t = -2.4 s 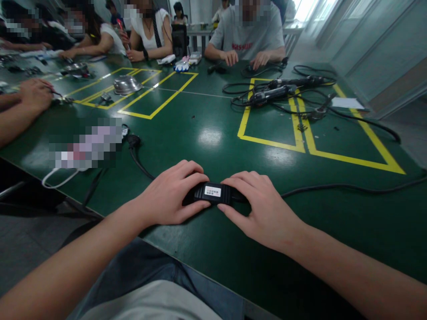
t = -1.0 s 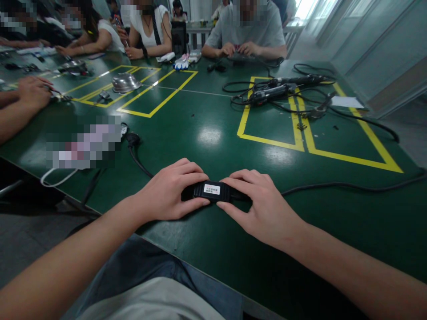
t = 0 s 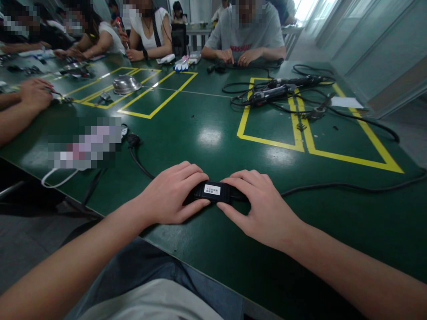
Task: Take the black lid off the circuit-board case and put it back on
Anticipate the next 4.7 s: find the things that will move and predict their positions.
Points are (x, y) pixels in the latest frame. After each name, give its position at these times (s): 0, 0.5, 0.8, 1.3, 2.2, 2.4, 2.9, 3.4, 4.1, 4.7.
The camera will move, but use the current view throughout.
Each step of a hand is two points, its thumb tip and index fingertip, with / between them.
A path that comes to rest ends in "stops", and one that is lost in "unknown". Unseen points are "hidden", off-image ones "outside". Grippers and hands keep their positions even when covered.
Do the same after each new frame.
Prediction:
black lid with white label: (212, 191) (212, 191) (212, 191) (204, 171) (203, 153) (203, 153) (203, 153) (201, 157) (193, 164) (193, 164)
left hand: (210, 201)/(209, 186) (209, 201)/(209, 187) (209, 201)/(209, 186) (201, 182)/(201, 166) (194, 187)/(193, 192) (192, 185)/(192, 192) (194, 185)/(193, 191) (194, 170)/(194, 174) (197, 169)/(194, 165) (192, 171)/(194, 154)
right hand: (222, 200)/(219, 188) (221, 200)/(218, 187) (222, 200)/(218, 187) (224, 198)/(224, 173) (229, 193)/(226, 196) (231, 191)/(230, 199) (231, 192)/(230, 202) (226, 199)/(216, 195) stops

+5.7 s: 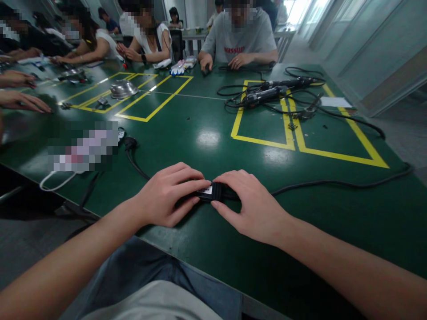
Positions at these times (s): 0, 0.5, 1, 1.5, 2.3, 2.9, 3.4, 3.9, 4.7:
black lid with white label: (206, 190) (205, 190) (205, 189) (199, 169) (199, 169) (199, 169) (194, 166) (209, 190) (198, 174)
left hand: (197, 197)/(212, 188) (199, 197)/(215, 183) (197, 193)/(202, 176) (188, 173)/(188, 177) (185, 186)/(190, 187) (188, 184)/(191, 187) (191, 172)/(196, 164) (198, 193)/(213, 187) (189, 182)/(195, 173)
right hand: (215, 200)/(212, 187) (214, 199)/(212, 189) (215, 199)/(215, 182) (223, 193)/(221, 195) (227, 190)/(224, 195) (227, 190)/(225, 199) (230, 194)/(227, 196) (233, 201)/(224, 182) (223, 198)/(222, 178)

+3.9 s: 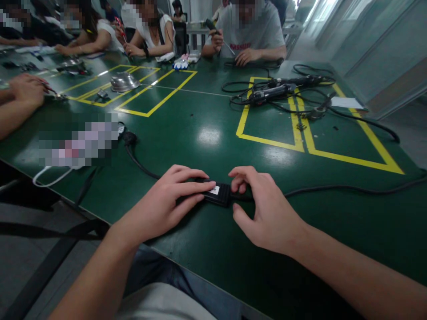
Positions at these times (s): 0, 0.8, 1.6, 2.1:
black lid with white label: (212, 191) (201, 174) (196, 167) (196, 167)
left hand: (200, 195)/(216, 189) (192, 183)/(197, 173) (189, 188)/(192, 191) (191, 186)/(195, 194)
right hand: (237, 204)/(229, 184) (227, 200)/(227, 179) (227, 196)/(227, 197) (231, 194)/(228, 197)

